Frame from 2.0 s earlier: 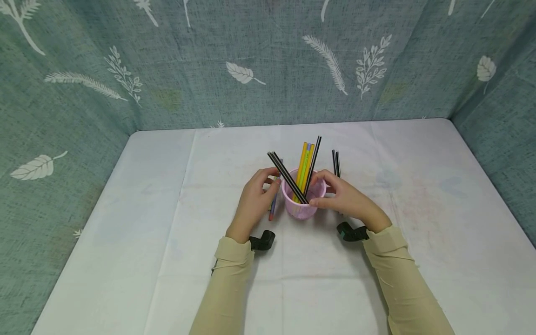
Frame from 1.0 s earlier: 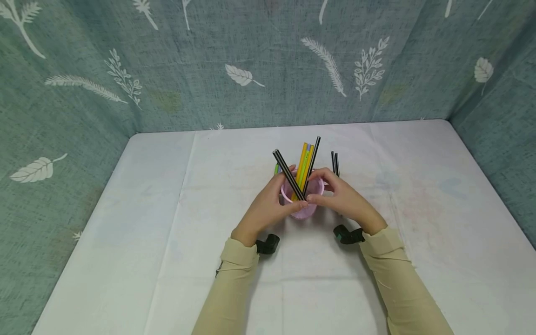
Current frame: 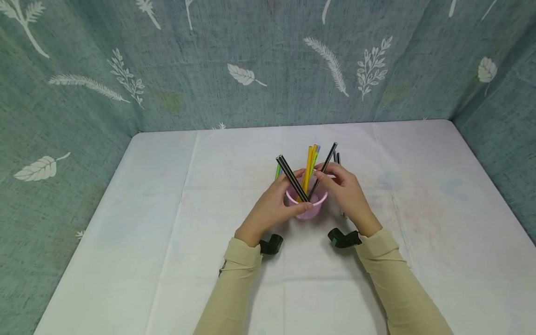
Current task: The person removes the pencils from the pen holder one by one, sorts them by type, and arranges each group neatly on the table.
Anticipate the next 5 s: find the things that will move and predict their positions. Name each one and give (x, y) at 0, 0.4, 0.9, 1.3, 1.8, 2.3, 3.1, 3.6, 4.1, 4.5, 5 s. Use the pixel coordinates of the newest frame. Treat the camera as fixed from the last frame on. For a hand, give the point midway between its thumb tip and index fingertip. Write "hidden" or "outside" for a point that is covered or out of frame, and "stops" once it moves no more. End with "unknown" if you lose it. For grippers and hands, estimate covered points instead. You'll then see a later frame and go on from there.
black striped pencil: (322, 171) (344, 164) (364, 159) (375, 157) (373, 168) (364, 177) (349, 180) (349, 181) (346, 178) stops
right hand: (306, 174) (327, 163) (348, 154) (361, 152) (355, 157) (346, 165) (339, 169) (337, 170) (339, 171) (339, 170) (339, 166)

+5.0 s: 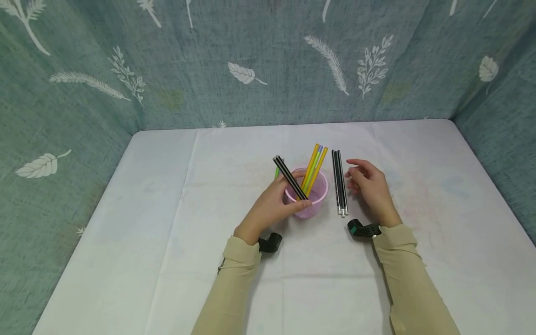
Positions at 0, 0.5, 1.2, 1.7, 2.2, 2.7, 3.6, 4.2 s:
yellow pencil with blue end: (310, 168) (310, 168) (310, 168) (310, 168) (310, 168) (303, 167) (299, 168) (299, 167)
right hand: (339, 165) (323, 163) (302, 174) stops

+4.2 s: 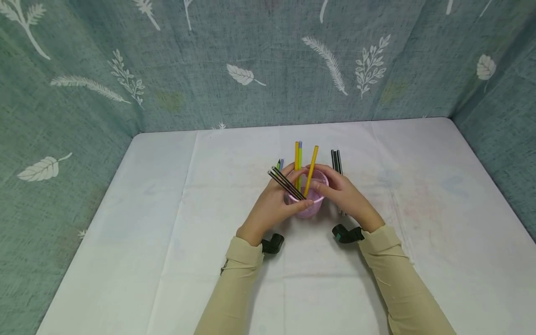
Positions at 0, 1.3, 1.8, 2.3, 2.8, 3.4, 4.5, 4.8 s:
yellow pencil with blue end: (297, 167) (294, 168) (281, 164) (244, 155) (249, 161) (258, 174) (275, 190) (274, 180)
left hand: (299, 186) (294, 186) (270, 171) (244, 158) (243, 159) (250, 169) (265, 186) (261, 183)

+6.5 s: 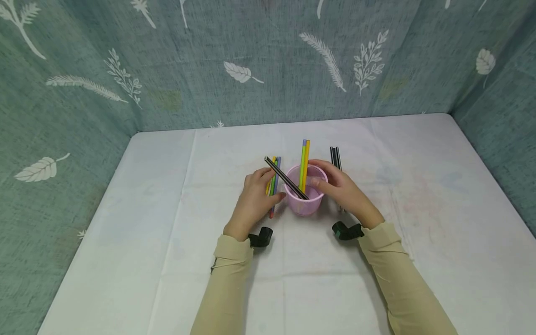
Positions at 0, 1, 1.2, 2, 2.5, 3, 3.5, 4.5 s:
left hand: (270, 183) (293, 189) (296, 191) (300, 194) (301, 193) (300, 192) (300, 190) (297, 187)

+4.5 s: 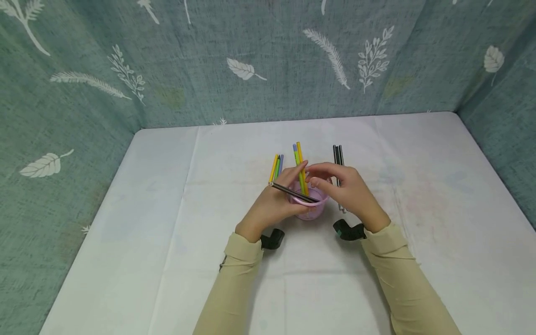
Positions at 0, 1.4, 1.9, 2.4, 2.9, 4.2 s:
black striped pencil: (293, 194) (304, 185) (327, 169) (344, 159) (344, 159) (388, 142)
black striped pencil: (295, 193) (306, 184) (316, 171) (332, 158) (332, 159) (312, 167)
right hand: (300, 177) (293, 192) (306, 176) (320, 162) (320, 163) (360, 137)

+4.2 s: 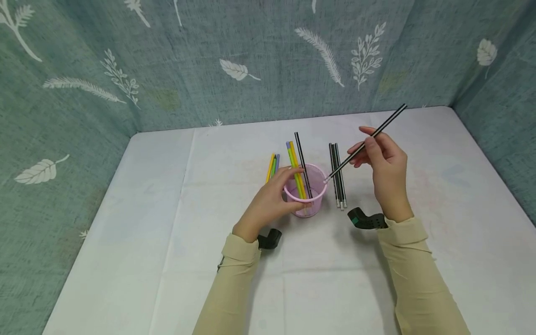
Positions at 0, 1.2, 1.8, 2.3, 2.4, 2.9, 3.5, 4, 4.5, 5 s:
black striped pencil: (365, 143) (352, 163) (342, 171) (332, 167) stops
lime green pencil with lavender end: (295, 170) (295, 170) (295, 170) (295, 170) (295, 170) (295, 170) (285, 175) (280, 178) stops
left hand: (296, 188) (294, 182) (289, 172) (291, 170) (290, 171) (293, 173) (281, 171) (278, 171) (272, 163) (267, 161)
right hand: (352, 135) (339, 158) (333, 168) (329, 164) (323, 162) (299, 166) (295, 174) stops

